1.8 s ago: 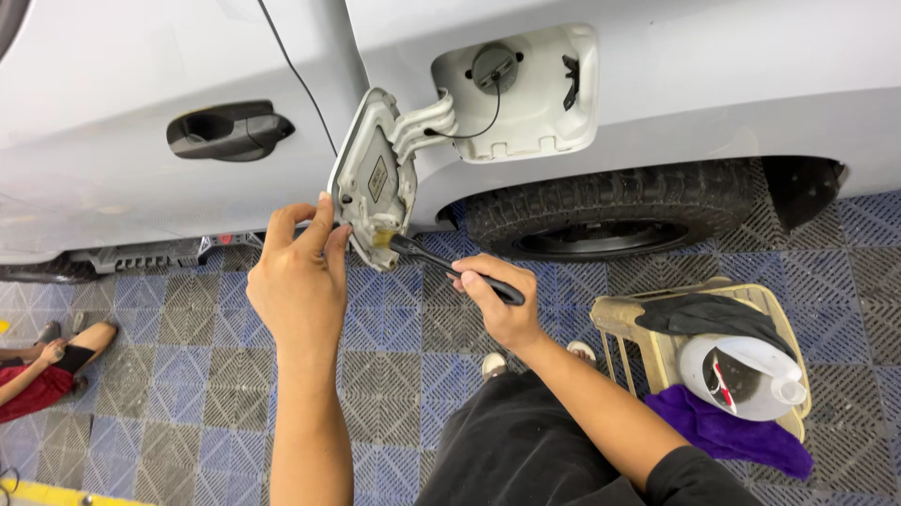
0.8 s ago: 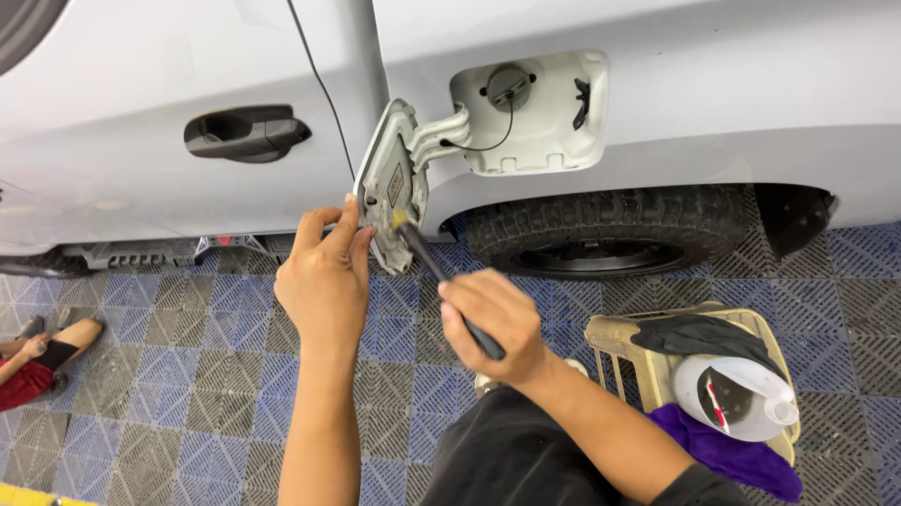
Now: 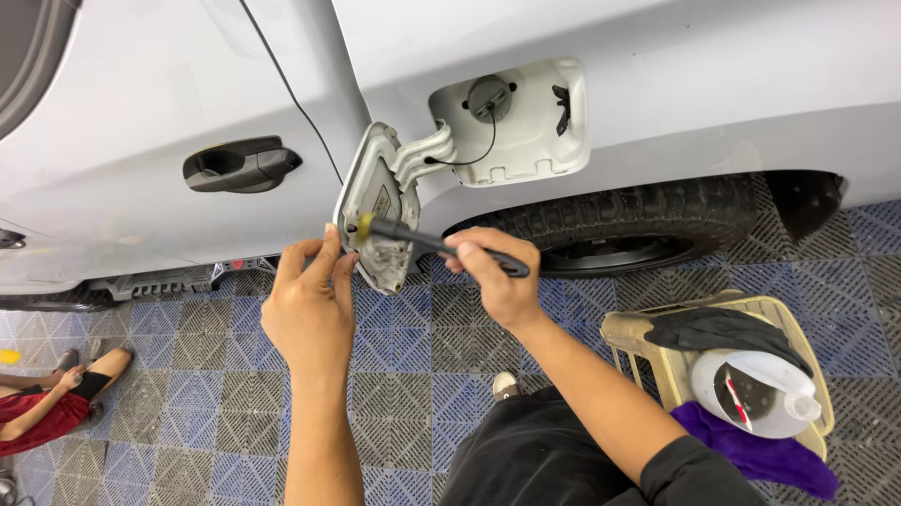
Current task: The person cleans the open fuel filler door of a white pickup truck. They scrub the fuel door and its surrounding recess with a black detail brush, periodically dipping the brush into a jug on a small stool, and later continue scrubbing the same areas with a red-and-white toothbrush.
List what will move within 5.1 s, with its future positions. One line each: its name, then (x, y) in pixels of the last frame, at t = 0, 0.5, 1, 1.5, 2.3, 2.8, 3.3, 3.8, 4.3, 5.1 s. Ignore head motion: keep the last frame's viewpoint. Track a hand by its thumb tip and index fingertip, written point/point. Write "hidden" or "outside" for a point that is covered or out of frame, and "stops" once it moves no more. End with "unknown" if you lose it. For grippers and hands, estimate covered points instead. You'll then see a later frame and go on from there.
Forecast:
black detail brush: (442, 247) (438, 188) (429, 222) (448, 173) (439, 242) (434, 282) (435, 276) (440, 305) (449, 291) (460, 295)
left hand: (350, 253)/(334, 230) (349, 255)/(331, 230) (345, 259)/(329, 236) (346, 259)/(329, 238) (345, 257)/(333, 235) (334, 257)/(335, 229) (331, 257)/(334, 228) (341, 252)/(336, 230) (350, 253)/(336, 230) (349, 255)/(331, 231)
right hand: (465, 242)/(452, 237) (461, 195)/(449, 193) (444, 200)/(431, 205) (470, 177)/(456, 176) (458, 242)/(444, 240) (449, 287)/(441, 280) (462, 285)/(450, 280) (456, 312)/(449, 303) (452, 293)/(447, 288) (476, 282)/(463, 281)

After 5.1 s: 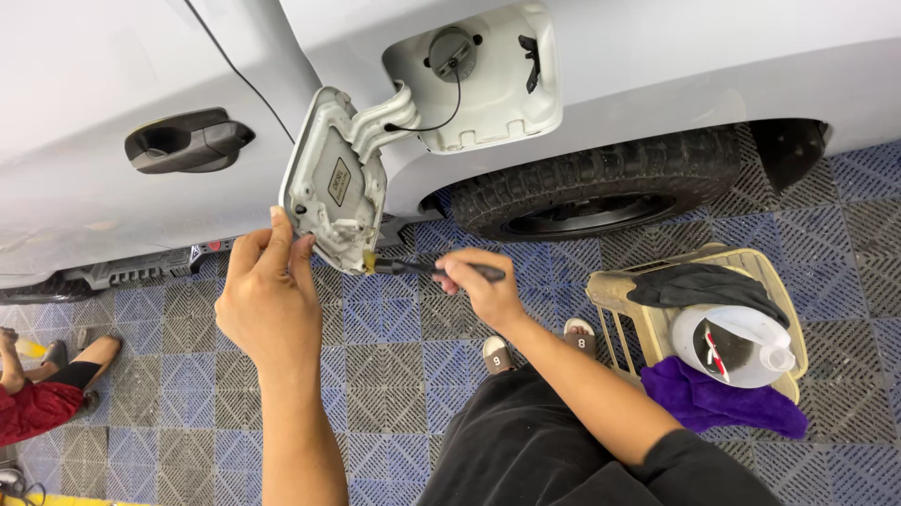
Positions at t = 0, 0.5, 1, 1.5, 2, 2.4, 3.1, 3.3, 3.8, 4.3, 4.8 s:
black detail brush: (434, 268) (438, 219) (422, 263) (416, 274) (416, 275) (416, 273) (422, 298) (397, 302) (386, 323) (381, 287) (348, 274)
left hand: (305, 235)/(282, 209) (301, 238)/(276, 219) (301, 238)/(277, 215) (301, 236)/(281, 214) (301, 235)/(279, 212) (302, 234)/(279, 209) (286, 240)/(289, 209) (283, 245)/(291, 206) (276, 237)/(299, 193) (272, 209)/(306, 182) (236, 190)/(250, 159)
right hand: (449, 253)/(436, 254) (451, 208)/(439, 215) (433, 271)/(429, 264) (428, 280)/(424, 273) (425, 287)/(420, 279) (427, 283)/(421, 275) (422, 300)/(417, 294) (410, 324)/(405, 314) (395, 339)/(386, 329) (394, 305)/(382, 298) (356, 289)/(344, 286)

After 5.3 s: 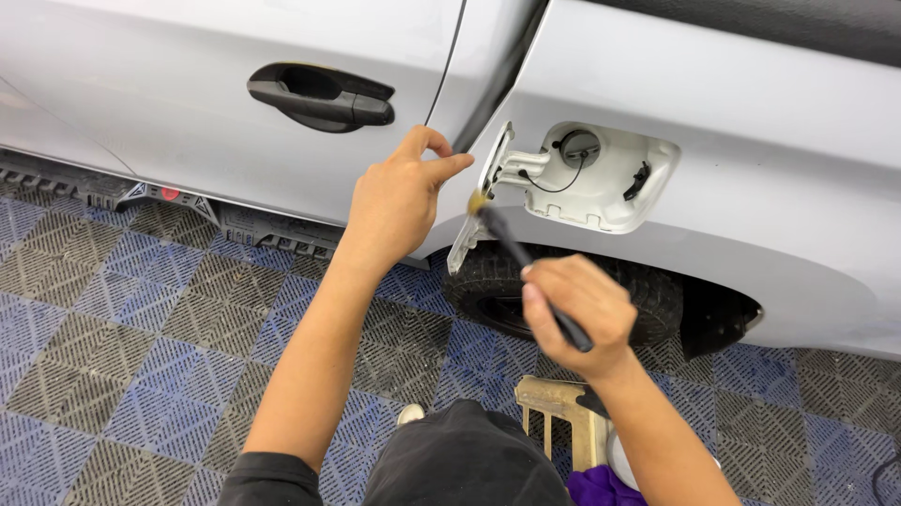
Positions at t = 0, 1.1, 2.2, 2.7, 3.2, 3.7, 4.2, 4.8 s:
black detail brush: (531, 273) (518, 299) outside (674, 493) (594, 409) (523, 245) (517, 242) (514, 247)
left hand: (429, 180)/(469, 161) (479, 220)/(479, 181) unknown
right hand: (531, 282)/(529, 276) (516, 312)/(513, 308) (681, 494)/(688, 496) (674, 475)/(681, 477) (617, 416)/(608, 403) (533, 249)/(522, 240) (530, 234)/(517, 231) (530, 237)/(515, 236)

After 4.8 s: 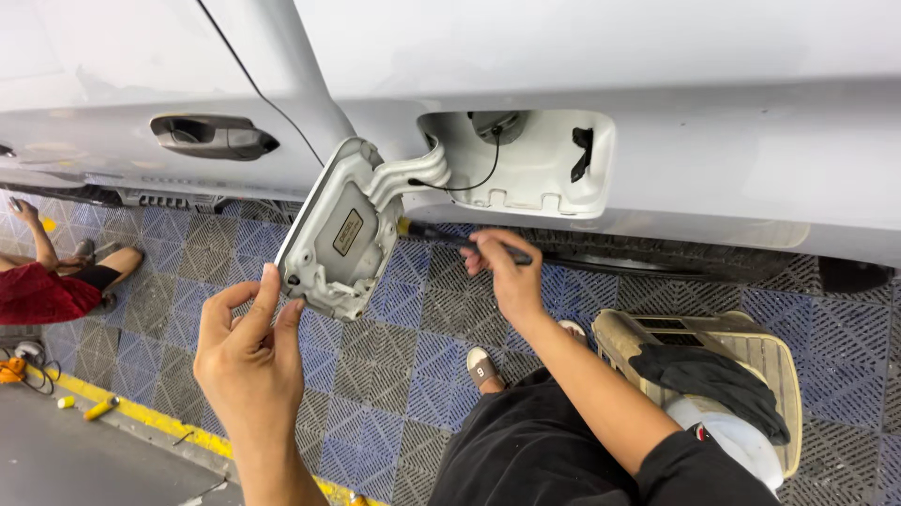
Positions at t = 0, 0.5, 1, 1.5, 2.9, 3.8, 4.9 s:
black detail brush: (463, 242) (450, 269) (447, 253) (455, 251) (409, 261) (424, 267) (387, 320)
left hand: (298, 304)/(272, 269) (300, 303)/(273, 267) (299, 303)/(271, 267) (298, 304)/(268, 268) (293, 302)/(268, 266) (294, 301)/(271, 268) (271, 304)/(270, 263)
right hand: (480, 226)/(466, 224) (473, 260)/(462, 255) (470, 254)/(458, 250) (479, 253)/(464, 249) (438, 271)/(423, 264) (445, 271)/(431, 266) (410, 338)/(401, 326)

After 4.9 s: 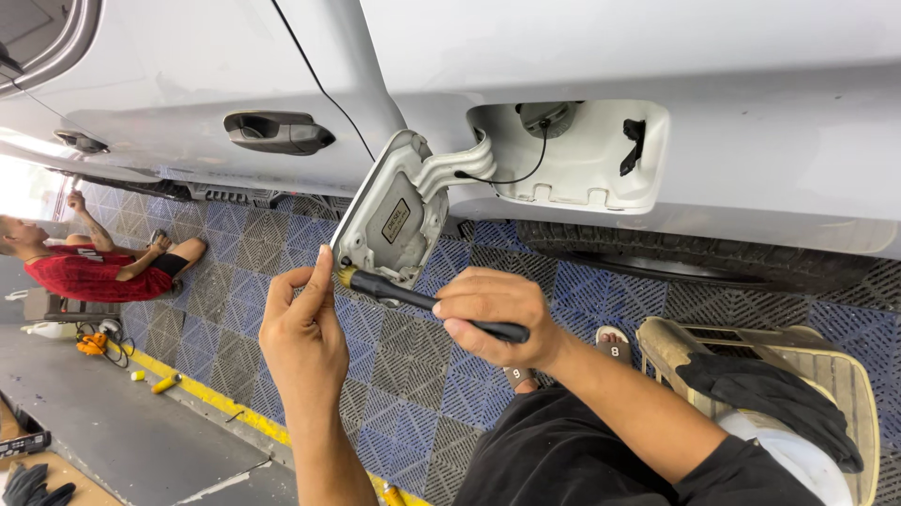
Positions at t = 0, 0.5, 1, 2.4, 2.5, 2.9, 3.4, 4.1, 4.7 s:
black detail brush: (434, 305) (443, 293) (449, 264) (498, 190) (485, 209) (477, 217) (484, 180) (493, 152) (483, 232)
left hand: (326, 286)/(327, 247) (332, 282)/(328, 248) (343, 285)/(329, 248) stops
right hand: (455, 324)/(447, 311) (462, 307)/(454, 297) (476, 272)/(467, 261) (505, 193)/(499, 186) (493, 214)/(487, 209) (487, 225)/(485, 216) (487, 179)/(487, 172) (515, 147)/(498, 149) (500, 239)/(500, 230)

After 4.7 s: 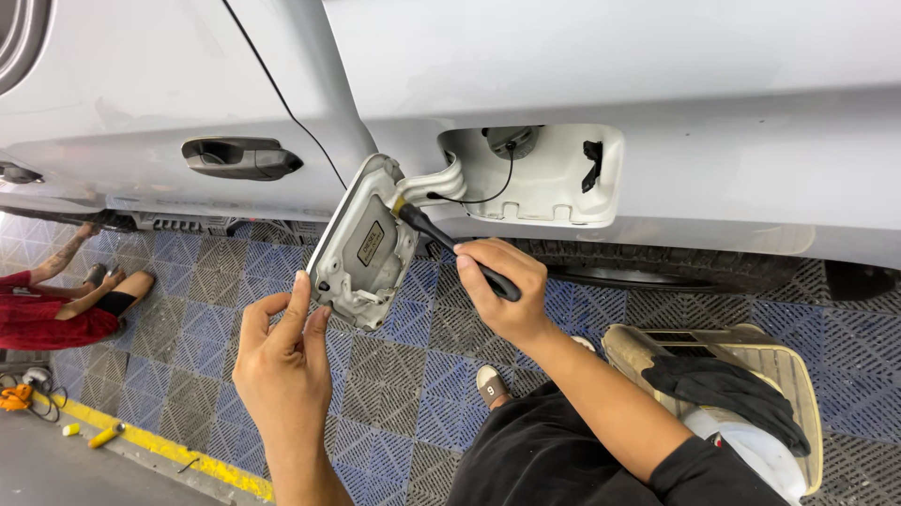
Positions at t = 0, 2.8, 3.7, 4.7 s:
black detail brush: (456, 250) outside (470, 267) (420, 286)
right hand: (472, 257)/(472, 248) outside (493, 261)/(481, 252) (416, 310)/(416, 293)

